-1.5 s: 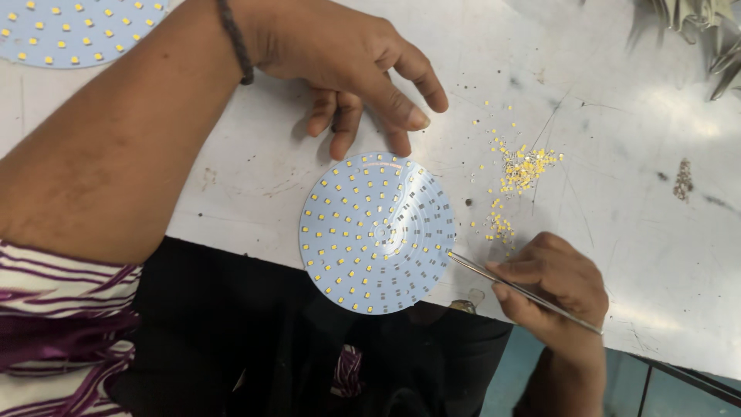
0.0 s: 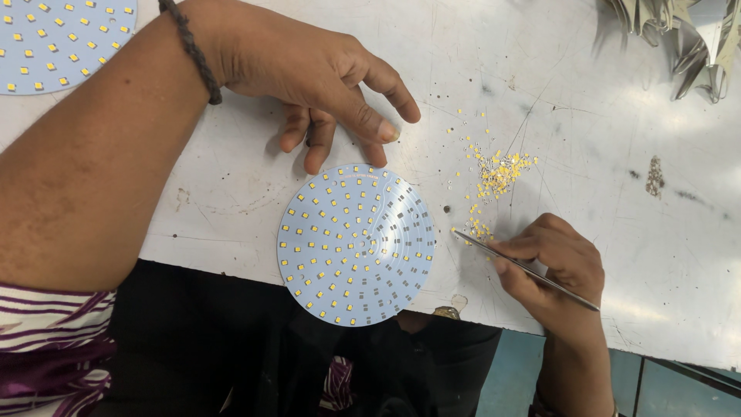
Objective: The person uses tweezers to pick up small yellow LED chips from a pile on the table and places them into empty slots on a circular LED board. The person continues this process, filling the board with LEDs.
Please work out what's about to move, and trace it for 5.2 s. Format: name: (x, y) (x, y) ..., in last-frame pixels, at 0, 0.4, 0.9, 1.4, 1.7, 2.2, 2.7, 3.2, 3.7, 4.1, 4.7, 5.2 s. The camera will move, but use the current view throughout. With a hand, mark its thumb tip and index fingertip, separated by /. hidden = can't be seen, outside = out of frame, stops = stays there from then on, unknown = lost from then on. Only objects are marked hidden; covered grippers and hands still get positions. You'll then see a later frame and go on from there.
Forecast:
metal tweezers: (527, 270) (525, 269) (522, 267) (518, 284) (523, 308) (507, 310) (511, 313) (505, 299) (520, 285) (527, 271) (521, 270) (496, 309)
small yellow LED chip: (455, 231) (455, 231) (455, 231) (445, 247) (448, 247) (448, 247) (438, 266) (426, 272) (420, 273) stops
small yellow LED chip: hidden hidden hidden hidden hidden hidden hidden hidden hidden (454, 231) (449, 233) (418, 273)
right hand: (493, 261)/(500, 249) (488, 259)/(499, 247) (488, 258)/(498, 246) (486, 275)/(493, 262) (489, 283)/(501, 277) (478, 283)/(492, 276) (475, 296)/(482, 283) (472, 300)/(477, 285) (488, 285)/(494, 275) (496, 261)/(508, 252) (489, 261)/(499, 251) (461, 302)/(470, 291)

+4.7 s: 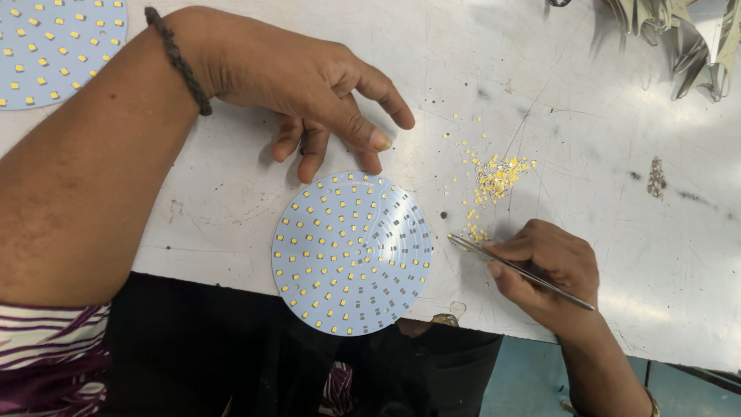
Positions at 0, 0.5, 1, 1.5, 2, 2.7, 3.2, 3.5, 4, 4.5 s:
metal tweezers: (522, 273) (497, 313) (498, 309) (506, 281) (506, 279) (504, 278) (506, 278) (504, 279) (511, 290) (485, 305)
small yellow LED chip: (449, 236) (418, 277) (407, 273) stops
left hand: (376, 152)/(396, 118) (381, 144)/(392, 111) (381, 140)/(393, 108) (371, 141)/(384, 108) (373, 139)/(388, 105) (370, 138)/(384, 106) (371, 138)/(383, 106) (370, 138)/(382, 106) (365, 134)/(380, 98) (367, 135)/(377, 97)
right hand: (490, 264)/(500, 254) (462, 306)/(470, 295) (464, 302)/(471, 288) (468, 275)/(483, 267) (467, 277)/(477, 268) (465, 277)/(476, 268) (469, 279)/(480, 267) (467, 277)/(477, 267) (475, 275)/(490, 272) (446, 295)/(463, 282)

